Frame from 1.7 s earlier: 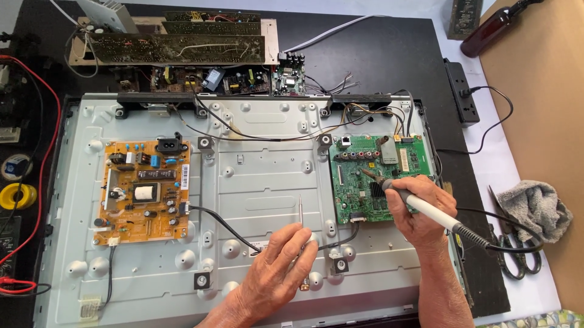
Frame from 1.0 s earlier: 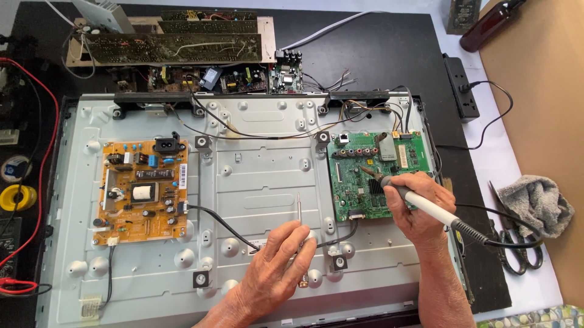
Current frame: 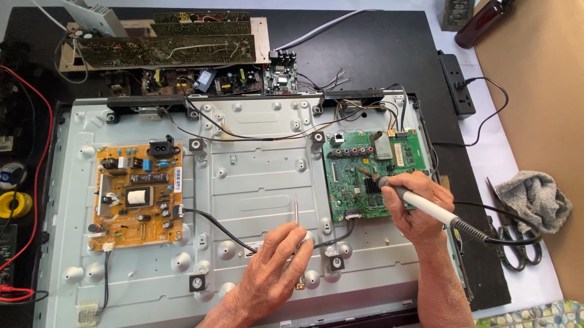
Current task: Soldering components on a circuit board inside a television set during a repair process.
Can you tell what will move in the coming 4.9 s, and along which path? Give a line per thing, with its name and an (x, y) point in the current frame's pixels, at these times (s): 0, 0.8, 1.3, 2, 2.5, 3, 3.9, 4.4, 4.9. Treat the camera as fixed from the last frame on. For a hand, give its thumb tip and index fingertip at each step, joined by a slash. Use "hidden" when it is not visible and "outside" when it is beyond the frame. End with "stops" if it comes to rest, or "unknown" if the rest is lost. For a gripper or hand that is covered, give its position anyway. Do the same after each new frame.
white-handled soldering iron: (418, 200) (417, 200) (421, 201) (421, 202) (419, 203) (490, 251) (407, 213) (397, 221) (378, 233)
right hand: (386, 187)/(391, 181) (384, 187)/(391, 179) (386, 187)/(393, 180) (388, 189)/(392, 183) (386, 189)/(391, 184) (469, 230)/(484, 224) (373, 197)/(381, 188) (366, 200)/(374, 194) (355, 203)/(365, 202)

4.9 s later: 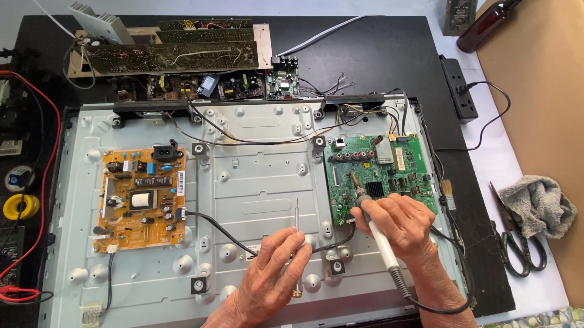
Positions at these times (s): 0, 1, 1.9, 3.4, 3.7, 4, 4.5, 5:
white-handled soldering iron: (378, 236) (466, 208) (429, 215) (481, 254) (461, 230) (439, 220) (430, 215) (430, 214)
thin screwdriver with brass cap: (297, 246) (299, 247) (301, 249) (334, 248) (337, 246) (333, 240) stops
left hand: (298, 252)/(306, 247) (301, 252)/(309, 248) (302, 252)/(311, 249) (337, 261)/(344, 251) (341, 261)/(346, 248) (342, 267)/(343, 243) (335, 252)/(340, 241) (337, 257)/(339, 243)
right hand: (355, 206)/(364, 205) (415, 193)/(424, 185) (388, 197)/(397, 191) (430, 212)/(443, 209) (416, 205)/(424, 199) (398, 199)/(406, 196) (390, 196)/(398, 192) (390, 197)/(398, 192)

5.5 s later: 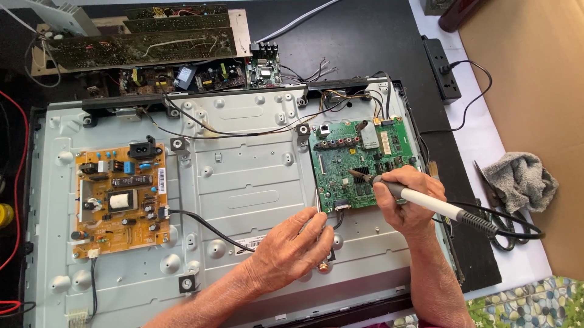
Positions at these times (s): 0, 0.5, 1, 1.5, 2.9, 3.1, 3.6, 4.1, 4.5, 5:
white-handled soldering iron: (419, 198) (410, 199) (410, 199) (409, 199) (405, 208) (407, 208) (432, 207) (422, 205) stops
right hand: (377, 182)/(385, 176) (369, 185)/(378, 177) (369, 185)/(377, 178) (369, 186)/(377, 179) (366, 190)/(374, 185) (367, 190)/(375, 184) (390, 186)/(397, 184) (383, 188)/(389, 187) stops

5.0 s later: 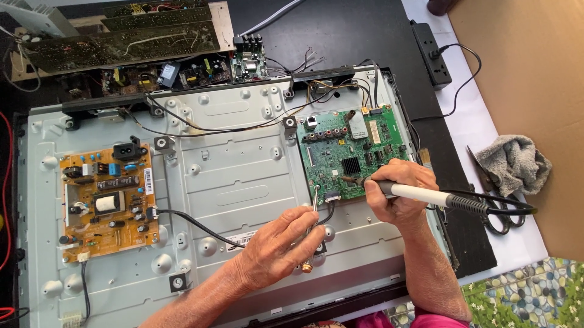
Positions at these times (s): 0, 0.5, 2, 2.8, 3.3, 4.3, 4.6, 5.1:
white-handled soldering iron: (411, 192) (412, 190) (418, 186) (413, 188) (411, 187) (413, 188) (413, 186) (430, 186)
left hand: (313, 243)/(320, 228) (316, 248)/(320, 228) (314, 255)/(322, 231) (314, 262)/(323, 231) (315, 257)/(323, 232) (315, 260)/(323, 232) (312, 265)/(323, 232) (304, 268)/(320, 229)
right hand: (369, 178)/(375, 177) (372, 177)/(376, 175) (375, 180)/(381, 178) (370, 181)/(375, 180) (368, 182)/(373, 180) (369, 182)/(374, 181) (370, 181)/(376, 181) (383, 177)/(388, 177)

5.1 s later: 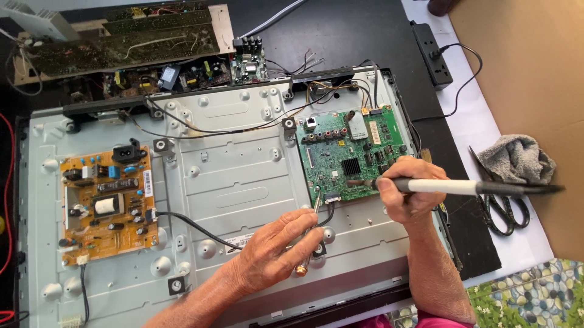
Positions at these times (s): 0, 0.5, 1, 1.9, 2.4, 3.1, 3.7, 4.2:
white-handled soldering iron: (431, 186) (425, 186) (419, 170) (425, 157) stops
left hand: (302, 272)/(318, 231) (304, 276)/(319, 233) (302, 274)/(316, 231) (302, 269)/(317, 230) (309, 256)/(321, 230) (306, 258)/(317, 229) (310, 240)/(316, 229) (311, 244)/(317, 230)
right hand: (383, 178)/(388, 178) (382, 165)/(389, 162) (381, 154)/(386, 149) (389, 145)/(393, 143) (391, 146)/(394, 145) stops

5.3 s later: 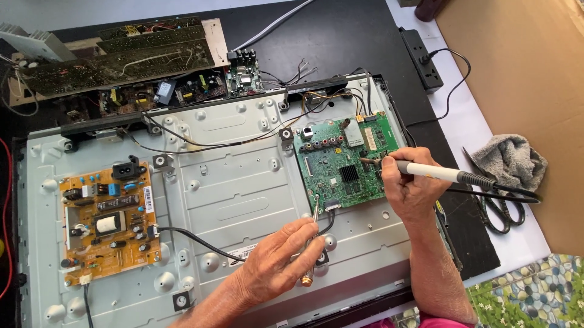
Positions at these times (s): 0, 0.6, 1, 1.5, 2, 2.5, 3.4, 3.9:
white-handled soldering iron: (423, 170) (422, 173) (414, 174) (401, 170) (403, 171) (406, 175) (485, 184) (462, 175)
left hand: (313, 250)/(320, 240) (311, 266)/(321, 240) (309, 278)/(320, 240) (312, 253)/(318, 238) (314, 254)/(319, 238) (313, 248)/(319, 236) (308, 238)/(317, 234) (309, 238)/(317, 233)
right hand: (389, 157)/(391, 157) (389, 158)/(391, 159) (377, 159)/(383, 154) (366, 158)/(374, 150) (368, 158)/(374, 152) (369, 163)/(374, 155) (435, 163)/(437, 160) (420, 166)/(421, 167)

